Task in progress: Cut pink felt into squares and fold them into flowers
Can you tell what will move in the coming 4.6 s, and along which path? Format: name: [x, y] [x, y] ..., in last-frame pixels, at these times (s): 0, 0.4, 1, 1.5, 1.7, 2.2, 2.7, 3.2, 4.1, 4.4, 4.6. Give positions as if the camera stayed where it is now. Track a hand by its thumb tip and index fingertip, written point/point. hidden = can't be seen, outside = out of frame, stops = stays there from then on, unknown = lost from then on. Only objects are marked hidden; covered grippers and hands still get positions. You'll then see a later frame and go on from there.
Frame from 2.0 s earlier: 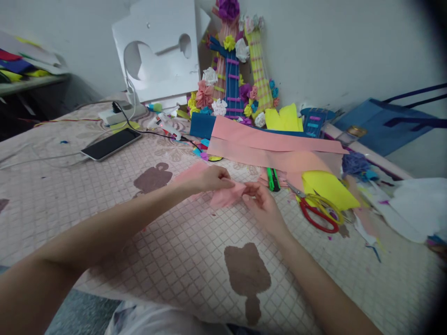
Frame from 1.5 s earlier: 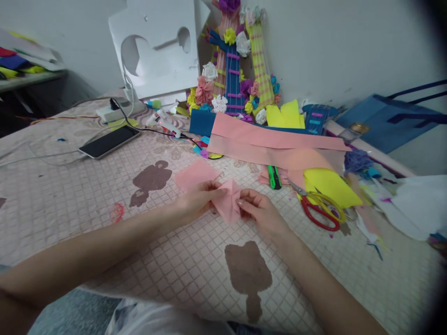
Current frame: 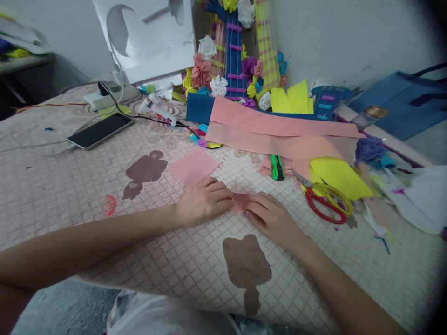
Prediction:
right hand: [249, 212]/[243, 214] [247, 212]/[244, 213] [245, 206]/[246, 211] [245, 205]/[247, 210] [245, 206]/[247, 211] [245, 206]/[248, 211] [244, 206]/[248, 211] [243, 205]/[247, 210] [245, 206]/[243, 207] [242, 205]/[239, 205] [247, 206]/[244, 205]

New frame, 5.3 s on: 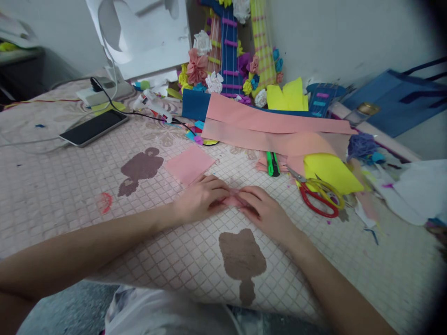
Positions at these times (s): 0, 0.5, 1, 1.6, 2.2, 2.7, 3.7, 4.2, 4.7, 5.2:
pink felt square: [233, 198] [235, 198] [234, 197] [233, 195] [232, 191] [231, 189] [236, 193] [234, 187] [233, 191] [237, 190]
left hand: [228, 206]/[231, 200] [229, 204]/[237, 197] [226, 202]/[233, 200] [225, 198]/[230, 198] [225, 187]/[222, 191] [219, 185]/[220, 188] [230, 188]/[229, 190] [224, 182]/[223, 184] [231, 189]/[229, 185] [230, 184]/[225, 183]
right hand: [243, 208]/[234, 198] [243, 207]/[236, 199] [243, 207]/[237, 202] [246, 204]/[238, 200] [243, 190]/[243, 194] [241, 188]/[244, 193] [237, 194]/[239, 187] [246, 186]/[244, 188] [236, 188]/[238, 193] [240, 187]/[241, 191]

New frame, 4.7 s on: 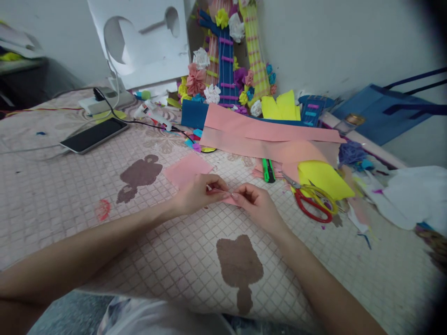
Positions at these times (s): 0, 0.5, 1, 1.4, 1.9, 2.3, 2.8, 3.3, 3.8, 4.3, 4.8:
pink felt square: [230, 197] [233, 196] [229, 198] [230, 194] [230, 189] [225, 190] [231, 188] [232, 192] [229, 195] [231, 193] [253, 182]
left hand: [228, 195]/[226, 192] [227, 190]/[222, 190] [227, 193]/[223, 187] [224, 188]/[217, 182] [223, 184]/[216, 178] [230, 197]/[225, 185] [226, 182]/[226, 188] [224, 187]/[220, 188] [224, 191]/[219, 192] [221, 188]/[216, 192] [244, 177]/[239, 180]
right hand: [233, 194]/[234, 199] [236, 193]/[237, 198] [228, 197]/[230, 202] [238, 195]/[239, 197] [238, 196]/[241, 200] [234, 193]/[235, 198] [237, 191]/[238, 196] [238, 192]/[238, 197] [235, 196]/[236, 201] [245, 193]/[245, 196] [303, 197]/[313, 193]

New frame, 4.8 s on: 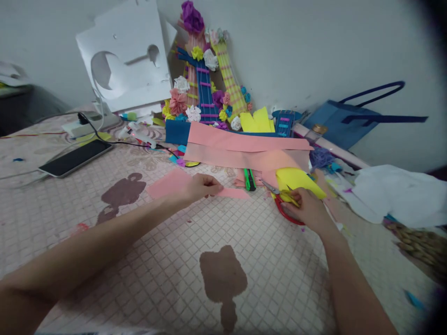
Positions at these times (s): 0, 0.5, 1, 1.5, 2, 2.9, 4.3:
pink felt square: [233, 193] [277, 178] [277, 190] [275, 191] [270, 194] hidden hidden
pink felt square: [170, 184] [170, 184] [170, 184] [170, 184] [170, 184] [172, 181] [200, 204]
red-handled scissors: [284, 205] [295, 199] [298, 205] [288, 206] [284, 207] [280, 210] [280, 210]
yellow-handled scissors: [290, 197] [303, 194] [305, 199] [296, 201] [290, 202] [294, 209] [294, 209]
left hand: [224, 189]/[220, 192] [267, 175]/[264, 179] [280, 192]/[274, 192] [272, 191]/[271, 192] [235, 209]/[233, 210] [161, 182]/[159, 179] [188, 222]/[193, 207]
right hand: [283, 202]/[291, 198] [294, 200]/[305, 194] [297, 203]/[308, 200] [286, 204]/[296, 203] [284, 206]/[292, 207] [174, 202]/[173, 204] [221, 218]/[211, 217]

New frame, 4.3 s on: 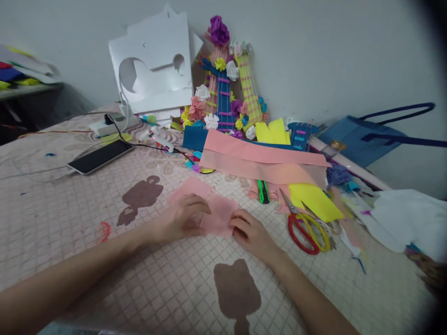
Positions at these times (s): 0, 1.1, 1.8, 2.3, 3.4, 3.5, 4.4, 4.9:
pink felt square: [217, 213] [220, 221] stops
left hand: [205, 231]/[210, 216] [213, 228]/[211, 230] [213, 227]/[211, 229] [211, 227]/[211, 228] [211, 227]/[214, 225] [211, 228]/[215, 222] [212, 228]/[215, 224] [214, 229]/[214, 231]
right hand: [236, 228]/[227, 227] [228, 233]/[227, 237] [229, 231]/[230, 235] [228, 231]/[229, 235] [226, 231]/[227, 234] stops

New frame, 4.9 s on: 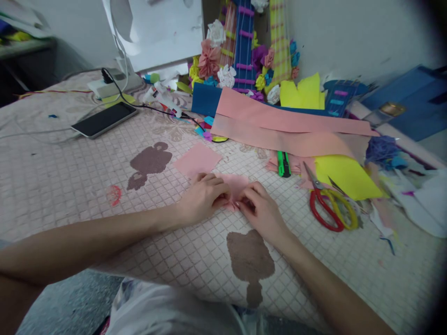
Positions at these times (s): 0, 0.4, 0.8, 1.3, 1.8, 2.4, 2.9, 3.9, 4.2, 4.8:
left hand: [227, 200]/[226, 201] [229, 199]/[228, 202] [229, 213]/[228, 202] [223, 207]/[224, 207] [224, 201]/[223, 205] [223, 200]/[221, 200] [222, 204]/[220, 202] [226, 202]/[217, 200] stops
right hand: [243, 202]/[240, 204] [241, 203]/[238, 204] [239, 213]/[238, 204] [245, 212]/[241, 211] [243, 205]/[244, 208] [240, 204]/[243, 207] [244, 210]/[245, 214] [240, 202]/[243, 206] stops

